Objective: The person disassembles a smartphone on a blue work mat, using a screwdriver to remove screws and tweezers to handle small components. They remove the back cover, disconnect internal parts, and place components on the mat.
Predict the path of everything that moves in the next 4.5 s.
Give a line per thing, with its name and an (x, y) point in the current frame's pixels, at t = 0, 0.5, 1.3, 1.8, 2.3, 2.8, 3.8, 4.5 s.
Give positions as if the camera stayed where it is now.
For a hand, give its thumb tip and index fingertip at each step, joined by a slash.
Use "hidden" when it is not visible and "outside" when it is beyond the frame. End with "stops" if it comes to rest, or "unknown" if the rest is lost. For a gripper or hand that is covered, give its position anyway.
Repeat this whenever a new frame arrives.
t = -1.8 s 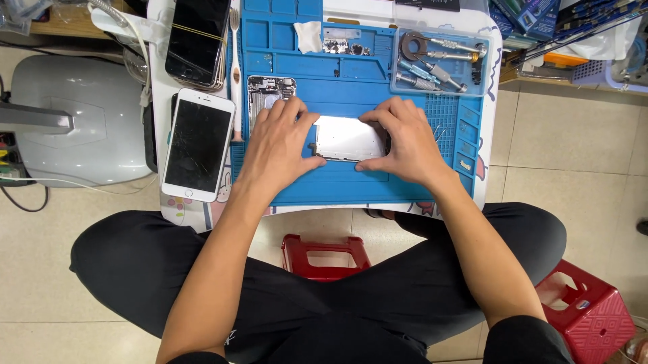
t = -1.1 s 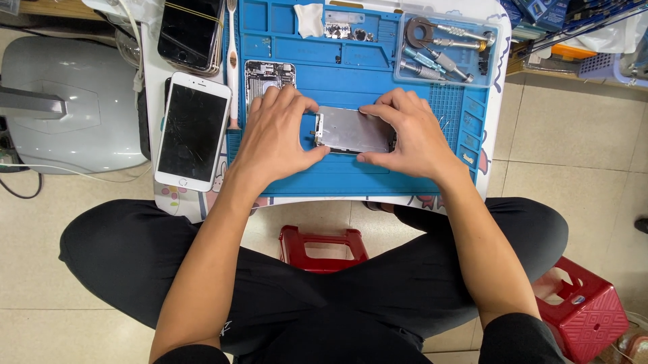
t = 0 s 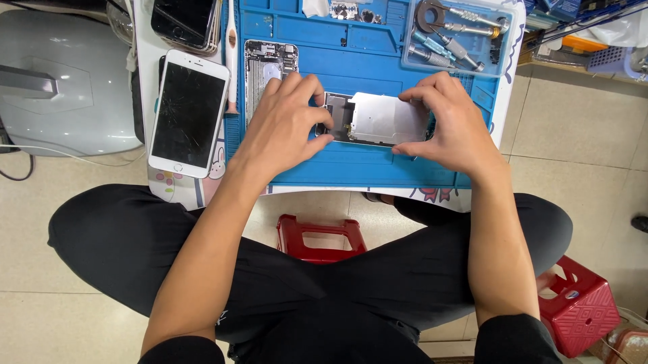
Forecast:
silver metal backplate: (388, 119) (367, 117) stops
left hand: (325, 137)/(325, 131) (307, 125)/(310, 124) (314, 127)/(314, 115) (321, 123)/(318, 115) (337, 141)/(324, 89) (327, 136)/(318, 97) (331, 137)/(324, 89) (332, 138)/(323, 90)
right hand: (402, 146)/(401, 99) (377, 148)/(380, 101) (363, 153)/(373, 98) (362, 154)/(372, 98) (371, 152)/(380, 97) (381, 149)/(391, 100) (388, 150)/(409, 108) (387, 149)/(406, 110)

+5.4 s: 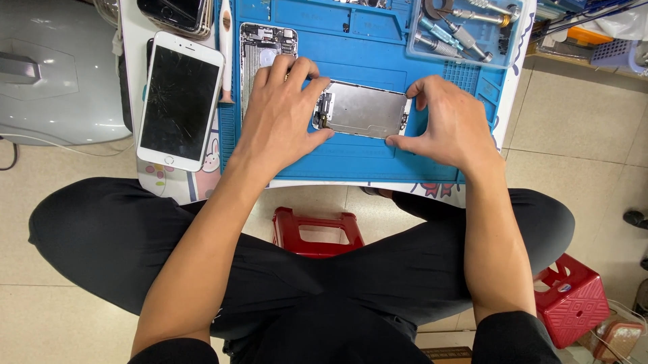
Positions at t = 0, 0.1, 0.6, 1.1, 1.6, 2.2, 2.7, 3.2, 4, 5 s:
left hand: (333, 130)/(325, 80) (333, 130)/(323, 83) (334, 129)/(322, 85) (333, 133)/(323, 85) (329, 133)/(322, 85) (324, 130)/(321, 85) (323, 132)/(320, 84) (314, 127)/(321, 86) (315, 127)/(322, 88) (349, 141)/(348, 92)
right hand: (390, 144)/(413, 98) (390, 143)/(413, 99) (408, 101)/(411, 107) (411, 97)/(414, 106) (412, 97)/(414, 107) (410, 96)/(412, 106) (408, 99)/(409, 107) (406, 100)/(408, 106) (403, 101)/(409, 106) (397, 114)/(407, 102)

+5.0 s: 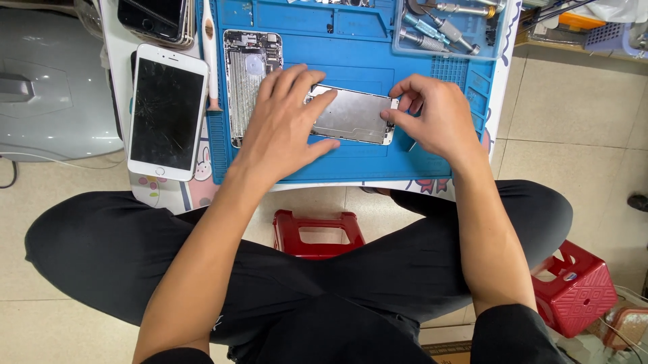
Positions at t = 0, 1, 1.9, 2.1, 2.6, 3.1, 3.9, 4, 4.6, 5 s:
silver metal backplate: (355, 116) (368, 116) (371, 119) (371, 119) (371, 121) (355, 113) (357, 114) stops
white phone display assembly: (352, 115) (366, 115) (370, 119) (370, 119) (369, 121) (352, 113) (354, 113) stops
curved metal tweezers: (413, 146) hidden hidden hidden hidden (425, 128) (456, 101) (481, 107) (481, 125) (523, 114)
left hand: (338, 143)/(334, 94) (348, 121)/(344, 111) (350, 118)/(352, 118) (351, 116)/(354, 118) (352, 117)/(353, 119) (347, 112)/(348, 114) (347, 114)/(353, 113) stops
right hand: (385, 113)/(394, 100) (383, 130)/(398, 121) (388, 121)/(387, 117) (390, 119)/(387, 116) (388, 120)/(385, 118) (450, 106)/(426, 106) (453, 107)/(459, 103) (464, 111)/(470, 107) (442, 121)/(442, 116) (498, 96)/(504, 98)

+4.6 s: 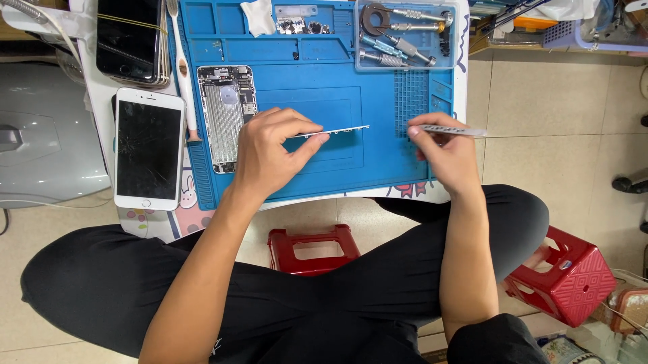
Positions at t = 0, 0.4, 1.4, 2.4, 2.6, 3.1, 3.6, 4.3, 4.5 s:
silver metal backplate: (330, 131) (330, 130) (330, 129) (327, 132) (317, 134) stops
white phone display assembly: (327, 131) (327, 130) (327, 129) (323, 132) (314, 134) stops
curved metal tweezers: (443, 129) (482, 115) (473, 113) (426, 117) (385, 109) (366, 102) (370, 101) (365, 134) (365, 135)
left hand: (323, 133)/(323, 132) (321, 133)/(323, 131) (320, 132)/(322, 131) (318, 124)/(323, 119) (313, 120)/(312, 107) (314, 123)/(316, 113) (316, 125)/(317, 121) stops
right hand: (409, 129)/(409, 124) (457, 101)/(464, 102) (451, 102)/(455, 102) (393, 110)/(396, 114) (351, 110)/(356, 115) (336, 103)/(339, 113) (340, 105)/(342, 112) (336, 128)/(331, 129) (335, 128)/(330, 131)

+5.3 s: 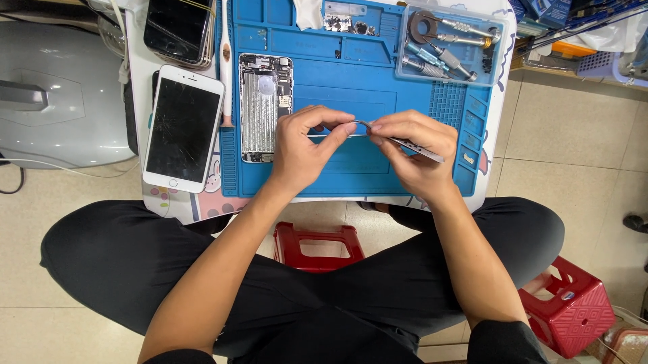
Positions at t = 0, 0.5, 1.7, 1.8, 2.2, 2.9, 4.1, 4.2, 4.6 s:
curved metal tweezers: (401, 142) (407, 134) (383, 144) (382, 144) (382, 144) (381, 143) (427, 129) (420, 137) (407, 146)
left hand: (354, 124)/(355, 119) (349, 140)/(355, 124) (345, 137)/(355, 129) (344, 137)/(354, 130) (343, 137)/(356, 130) (346, 137)/(356, 130) (347, 135)/(357, 130) stops
right hand: (369, 130)/(368, 135) (378, 128)/(380, 125) (362, 137)/(361, 137) (362, 137)/(361, 137) (363, 139)/(362, 139) (364, 136)/(362, 136) (421, 113)/(416, 108) (426, 124)/(418, 118) (422, 138)/(409, 128)

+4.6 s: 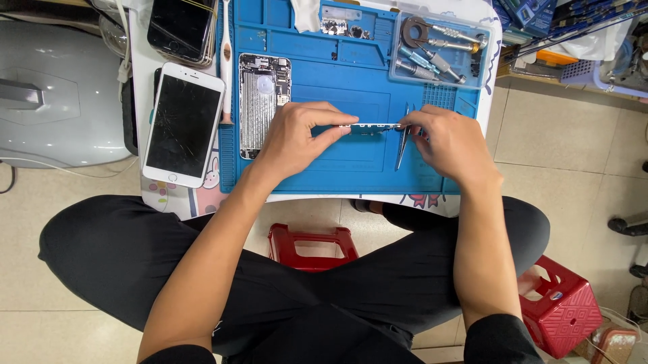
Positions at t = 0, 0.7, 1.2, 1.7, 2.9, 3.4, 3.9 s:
silver metal backplate: (362, 125) (360, 125) (360, 128) (359, 127) (348, 126) stops
white phone display assembly: (359, 125) (357, 125) (357, 127) (356, 126) (346, 125) stops
gray precision screwdriver: (440, 64) (440, 61) (424, 68) (402, 72) (363, 94) stops
left hand: (347, 127)/(360, 122) (349, 127)/(356, 120) (349, 131)/(356, 123) (350, 130)/(355, 123) (350, 128)/(351, 126) stops
right hand: (415, 137)/(403, 127) (442, 70)/(448, 63) (409, 78)/(415, 73) (390, 76)/(388, 74) (343, 114)/(384, 74) stops

